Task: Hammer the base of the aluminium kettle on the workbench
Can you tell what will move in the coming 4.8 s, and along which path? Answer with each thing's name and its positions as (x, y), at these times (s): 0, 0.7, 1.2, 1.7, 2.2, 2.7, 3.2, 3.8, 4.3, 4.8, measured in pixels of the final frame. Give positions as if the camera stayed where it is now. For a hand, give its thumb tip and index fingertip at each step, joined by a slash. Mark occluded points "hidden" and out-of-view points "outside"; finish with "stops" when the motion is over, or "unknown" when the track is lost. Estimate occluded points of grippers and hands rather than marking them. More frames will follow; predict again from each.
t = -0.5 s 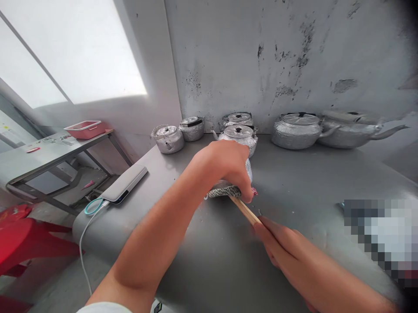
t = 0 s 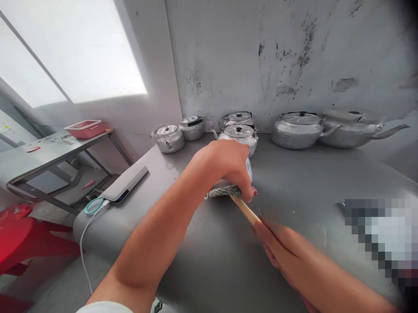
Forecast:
long wooden stick: (253, 219) (255, 219) (260, 217) (237, 201) (233, 198) (234, 196) (264, 222) (263, 229) (252, 217) (251, 217)
left hand: (252, 204)/(241, 170) (251, 203)/(241, 170) (253, 202)/(239, 168) (254, 200)/(239, 167) (252, 199)/(238, 167) (252, 198)/(237, 165) (240, 187)/(235, 153) (252, 195)/(236, 160) (251, 194)/(236, 160) (250, 193)/(234, 165)
right hand: (256, 222)/(265, 253) (258, 223)/(258, 248) (263, 224)/(262, 240) (233, 214)/(224, 202) (225, 210)/(222, 201) (233, 209)/(224, 203) (255, 221)/(258, 232) (259, 231)/(258, 239) (255, 219)/(258, 242) (256, 219)/(264, 244)

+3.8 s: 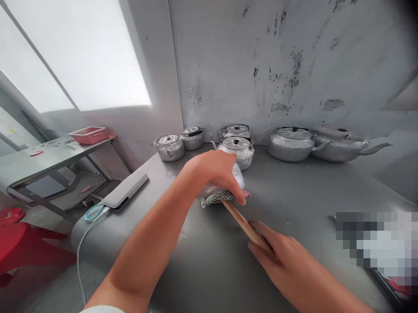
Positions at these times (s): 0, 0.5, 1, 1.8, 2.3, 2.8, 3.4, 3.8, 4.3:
long wooden stick: (257, 239) (247, 227) (245, 227) (250, 228) (251, 226) (256, 231) (264, 239) (257, 229) (254, 222)
embossed aluminium kettle: (222, 187) (221, 185) (221, 186) (224, 186) (227, 185) (229, 184) (233, 184) (235, 184) (229, 183)
left hand: (246, 206)/(233, 171) (245, 205)/(232, 172) (244, 204)/(231, 176) (250, 201)/(235, 168) (253, 203)/(241, 168) (255, 202)/(248, 166) (261, 203)/(253, 165) (260, 206)/(252, 163) (257, 205)/(246, 161)
right hand: (254, 241)/(253, 250) (249, 230)/(252, 253) (250, 229)/(257, 254) (258, 237)/(251, 248) (257, 232)/(260, 249) (262, 235)/(266, 255) (266, 237)/(273, 257) (261, 231)/(271, 250) (256, 224)/(263, 247)

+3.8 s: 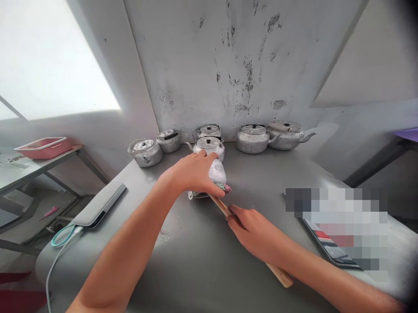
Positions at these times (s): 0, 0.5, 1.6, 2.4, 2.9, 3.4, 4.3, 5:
right hand: (231, 215)/(239, 229) (227, 211)/(234, 228) (224, 215)/(229, 231) (225, 214)/(229, 230) (227, 215)/(225, 223) (226, 214)/(226, 226) (227, 215)/(229, 229) (228, 210)/(233, 228)

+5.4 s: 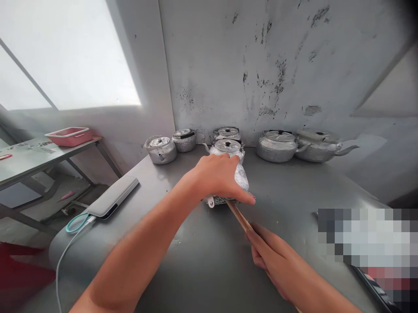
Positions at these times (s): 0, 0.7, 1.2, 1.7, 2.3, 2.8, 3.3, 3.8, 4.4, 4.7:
long wooden stick: (248, 229) (249, 228) (249, 228) (251, 228) (252, 227) (252, 229) (262, 252) (258, 244) (254, 241) (254, 239)
left hand: (256, 202)/(239, 169) (255, 200)/(236, 171) (255, 200)/(236, 172) (254, 199)/(236, 171) (255, 199)/(237, 171) (256, 205)/(240, 172) (258, 208)/(255, 179) (247, 207)/(251, 171) (253, 201)/(250, 169) (256, 201)/(249, 169)
right hand: (247, 224)/(254, 251) (248, 224)/(257, 254) (247, 222)/(257, 250) (249, 223)/(261, 250) (250, 221)/(258, 247) (250, 225)/(257, 250) (249, 223)/(242, 235) (248, 221)/(244, 239) (249, 224)/(248, 245) (246, 225)/(247, 245)

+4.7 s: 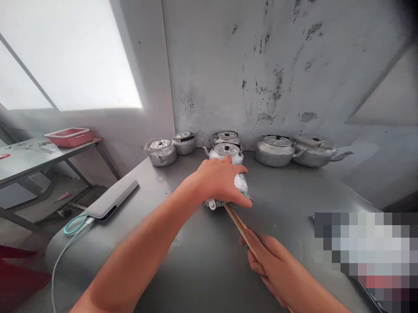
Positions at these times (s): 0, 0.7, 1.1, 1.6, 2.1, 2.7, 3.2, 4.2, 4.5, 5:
right hand: (244, 228)/(244, 249) (245, 225)/(245, 244) (246, 223)/(246, 245) (247, 221)/(244, 240) (246, 220)/(244, 239) (246, 225)/(244, 245) (251, 226)/(250, 247) (250, 226)/(255, 252) stops

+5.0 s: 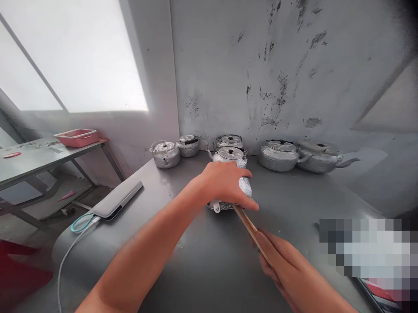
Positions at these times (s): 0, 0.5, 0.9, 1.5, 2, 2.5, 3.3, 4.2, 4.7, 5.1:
long wooden stick: (259, 243) (262, 240) (262, 242) (263, 245) (270, 252) (270, 245) (273, 247) (267, 245) stops
left hand: (260, 209)/(253, 178) (260, 208)/(252, 178) (263, 209)/(252, 178) (263, 208)/(253, 178) (266, 212)/(254, 179) (273, 211)/(252, 176) (273, 211)/(254, 179) (264, 205)/(254, 179) stops
right hand: (253, 230)/(258, 257) (254, 228)/(268, 257) (254, 228)/(266, 255) (251, 229)/(258, 256) (255, 227)/(256, 246) (249, 221)/(260, 246) (256, 224)/(260, 249) (256, 231)/(259, 250) (254, 233)/(261, 254) (253, 228)/(257, 251)

